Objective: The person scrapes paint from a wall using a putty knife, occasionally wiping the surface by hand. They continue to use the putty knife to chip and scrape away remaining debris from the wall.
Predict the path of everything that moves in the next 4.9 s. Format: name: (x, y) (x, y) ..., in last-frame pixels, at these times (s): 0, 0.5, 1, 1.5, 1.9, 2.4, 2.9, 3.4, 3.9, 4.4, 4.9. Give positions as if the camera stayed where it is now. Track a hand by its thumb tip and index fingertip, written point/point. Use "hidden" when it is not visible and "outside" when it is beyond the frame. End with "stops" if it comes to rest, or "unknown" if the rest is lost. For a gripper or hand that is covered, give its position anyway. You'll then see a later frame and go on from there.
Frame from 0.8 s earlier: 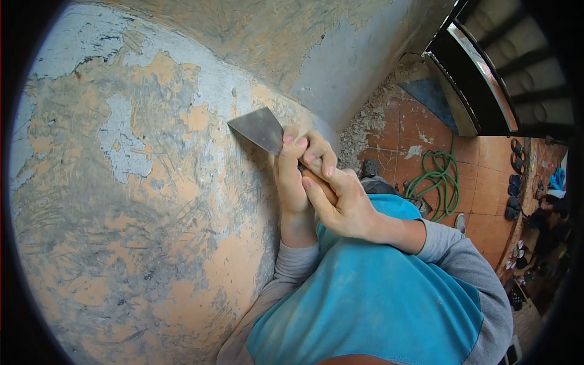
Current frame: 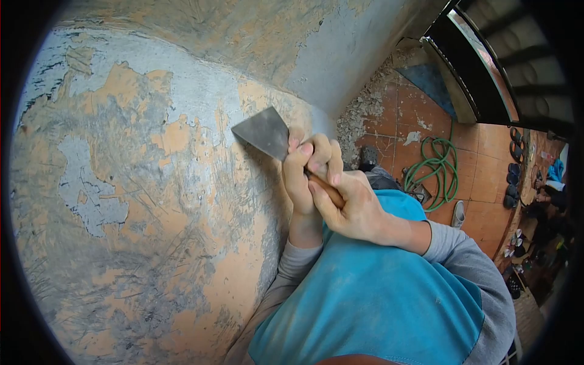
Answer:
putty knife with wooden handle: (283, 150) (281, 153) (272, 131) (277, 127) (284, 137) (274, 118) (271, 146) (264, 140) (267, 133) (269, 141) (277, 117)
left hand: (299, 141)/(299, 145) (300, 138)/(299, 141) (289, 126)/(288, 132) (295, 123)/(294, 131) (303, 133)/(298, 137) (294, 114)/(291, 120) (289, 140)/(289, 145) (284, 137)/(285, 144) (292, 130)/(290, 143) (290, 129)/(289, 133) (300, 110)/(297, 132)
right hand: (311, 189)/(308, 179) (309, 185)/(308, 178) (300, 175)/(300, 167) (304, 169)/(300, 156) (308, 175)/(310, 172) (299, 161)/(293, 136) (303, 188)/(308, 187) (296, 179)/(289, 156) (306, 177)/(299, 148) (305, 185)/(304, 173) (309, 159)/(308, 150)

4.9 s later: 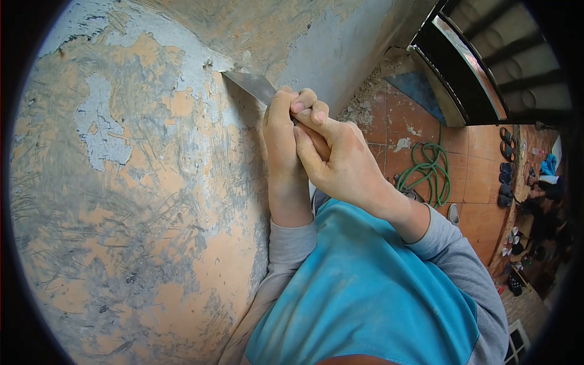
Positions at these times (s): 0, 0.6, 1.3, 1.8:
putty knife with wooden handle: (270, 100) (267, 99) (261, 102) (254, 138)
left hand: (290, 95)/(287, 114) (290, 88)/(285, 104) (280, 96)/(283, 113) (259, 118)/(278, 125)
right hand: (299, 136)/(298, 131) (293, 133)/(292, 123) (289, 141)/(284, 121) (298, 188)/(279, 143)

